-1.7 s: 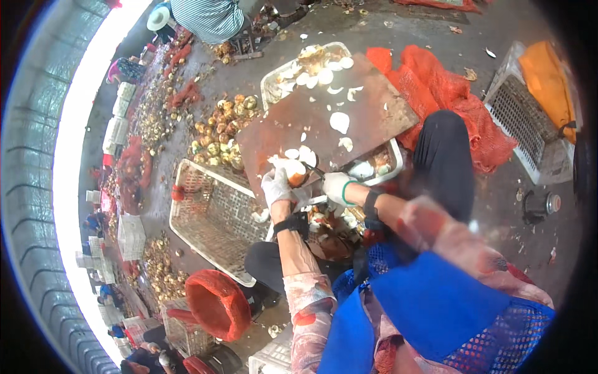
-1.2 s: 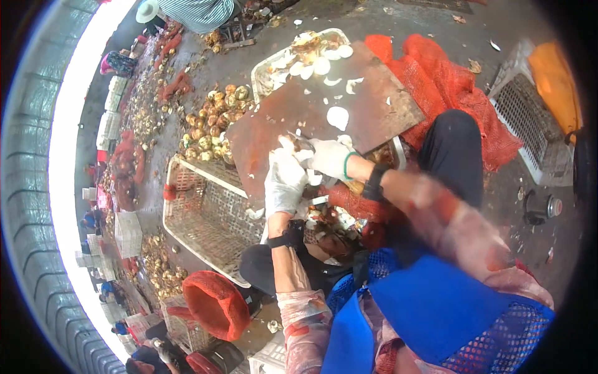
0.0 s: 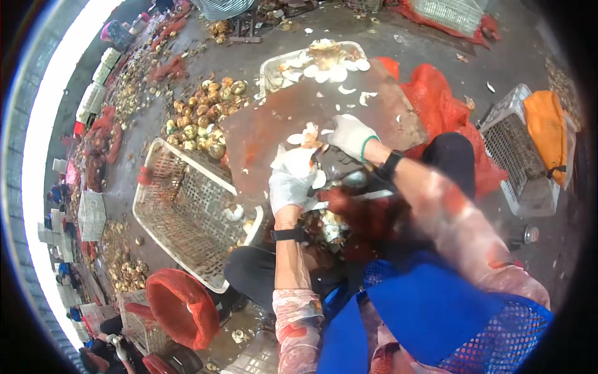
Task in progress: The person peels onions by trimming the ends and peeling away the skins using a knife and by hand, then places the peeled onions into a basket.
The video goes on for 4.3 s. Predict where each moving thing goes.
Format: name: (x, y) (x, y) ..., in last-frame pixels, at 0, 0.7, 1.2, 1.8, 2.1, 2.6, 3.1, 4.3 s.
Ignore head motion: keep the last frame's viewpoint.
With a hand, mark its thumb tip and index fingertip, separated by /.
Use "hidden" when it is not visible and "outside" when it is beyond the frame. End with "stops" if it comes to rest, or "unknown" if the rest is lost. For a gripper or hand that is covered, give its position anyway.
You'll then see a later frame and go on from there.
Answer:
dark-bladed knife: (327, 132) (310, 147) (310, 145) (305, 136) (316, 132) (297, 141) (250, 114) (308, 81)
onion: (299, 163) (300, 160) (296, 166) (307, 161) (307, 166) (290, 171) (226, 157) (210, 144)
left hand: (318, 166)/(301, 151) (313, 164)/(294, 154) (313, 168)/(296, 158) (322, 163)/(302, 138) (322, 171)/(294, 144) (291, 169)/(276, 150) (212, 153)/(214, 128) (179, 161)/(201, 132)
right hand: (322, 137)/(331, 131) (320, 153)/(322, 148) (323, 152)/(323, 148) (307, 151)/(307, 143) (316, 141)/(318, 139) (305, 158)/(296, 149) (249, 136)/(246, 133) (291, 109)/(298, 93)

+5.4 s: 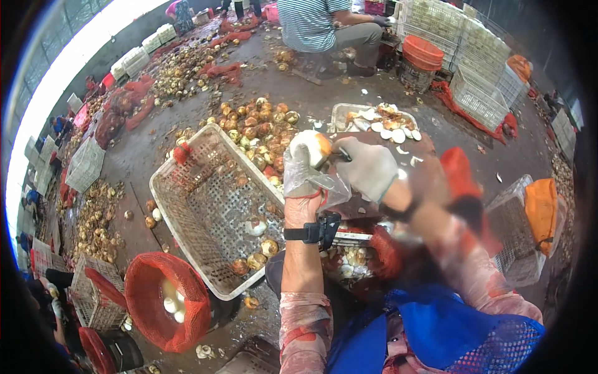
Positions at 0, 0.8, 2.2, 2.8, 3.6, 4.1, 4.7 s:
dark-bladed knife: (340, 152) (361, 125) (355, 148) (363, 157) (318, 178) (357, 158) (322, 164)
onion: (309, 150) (312, 150) (326, 161) (300, 155) (313, 161) stops
left hand: (301, 142)/(303, 134) (291, 143)/(307, 134) (298, 142)/(321, 133) (270, 146)/(292, 126) (287, 153)/(303, 142) (280, 147)/(316, 140) (279, 145)/(308, 134)
right hand: (338, 157)/(340, 145) (353, 145)/(357, 138) (341, 165)/(345, 151) (357, 161)/(354, 160) (351, 181)/(350, 175) (372, 162)/(371, 159) (356, 176)/(354, 170)

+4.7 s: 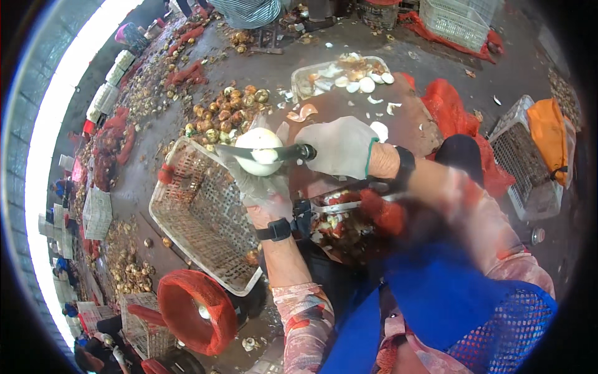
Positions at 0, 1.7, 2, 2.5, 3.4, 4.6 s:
dark-bladed knife: (271, 154) (300, 135) (289, 155) (294, 127) (295, 110) (354, 125)
onion: (259, 151) (268, 161) (268, 158) (278, 151) (242, 151) hidden
left hand: (219, 155)/(251, 127) (229, 151)/(259, 137) (228, 154)/(261, 137) (240, 139)/(266, 123) (214, 156)/(247, 125) (167, 267)/(163, 258)
right hand: (311, 154)/(309, 148) (322, 153)/(323, 145) (317, 161)/(321, 153) (294, 151)/(297, 140) (290, 142)/(289, 136) (356, 150)/(352, 152)

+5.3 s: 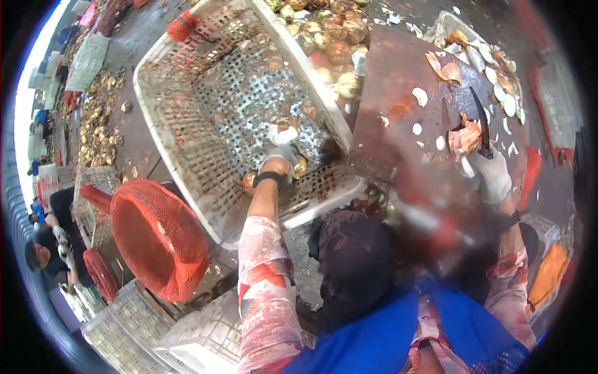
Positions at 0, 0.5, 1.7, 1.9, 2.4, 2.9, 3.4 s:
dark-bladed knife: (483, 126) (497, 92) (524, 155) (509, 151) (510, 150) (501, 153) (505, 123)
onion: (295, 167) hidden (540, 142) (516, 122) (514, 120) (524, 121) (560, 114)
left hand: (294, 157)/(289, 154) (308, 149)/(311, 147) (501, 52)/(513, 67) (488, 48)/(491, 54) (492, 47)/(497, 55) (509, 43)/(511, 55) (509, 27)/(498, 26)
right hand: (472, 149)/(467, 145) (487, 99)/(484, 106) (519, 196)/(519, 177) (510, 188)/(508, 172) (513, 185)/(513, 173) (503, 177)/(500, 171) (501, 166)/(494, 146)

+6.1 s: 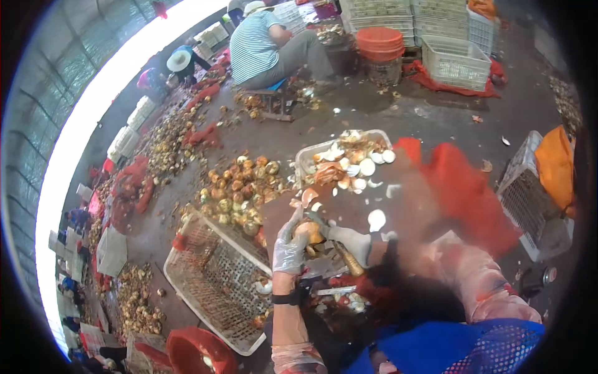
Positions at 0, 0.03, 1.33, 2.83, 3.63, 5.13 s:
dark-bladed knife: (322, 225) (320, 226) (335, 235) (335, 240) (331, 244) (339, 233)
onion: (309, 233) (307, 234) (316, 240) (326, 240) (307, 244) (322, 237)
left hand: (305, 229)/(299, 212) (305, 230)/(297, 212) (312, 231)/(309, 222) (315, 227)/(308, 222) (301, 225)/(305, 225) (319, 237)/(311, 221)
right hand: (320, 227)/(315, 240) (319, 228)/(315, 241) (339, 245)/(345, 239) (336, 256)/(338, 249) (337, 256)/(342, 257) (341, 252)/(350, 247)

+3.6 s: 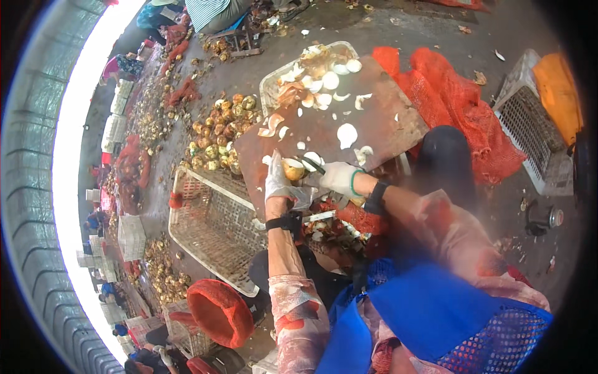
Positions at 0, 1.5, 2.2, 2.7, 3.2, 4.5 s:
dark-bladed knife: (314, 165) (317, 152) (314, 162) (309, 152) (310, 140) (299, 147)
onion: (293, 168) (304, 159) (301, 159) (304, 158) (295, 165) (307, 163)
left hand: (283, 150)/(290, 149) (299, 159)/(291, 144) (293, 151)/(288, 145) (298, 148)/(297, 146) (290, 166)/(282, 154) (306, 159)/(299, 146)
right hand: (321, 177)/(330, 178) (321, 172)/(333, 167) (332, 174)/(318, 154) (331, 161)/(312, 143) (312, 148)/(312, 138) (308, 153)/(311, 146)

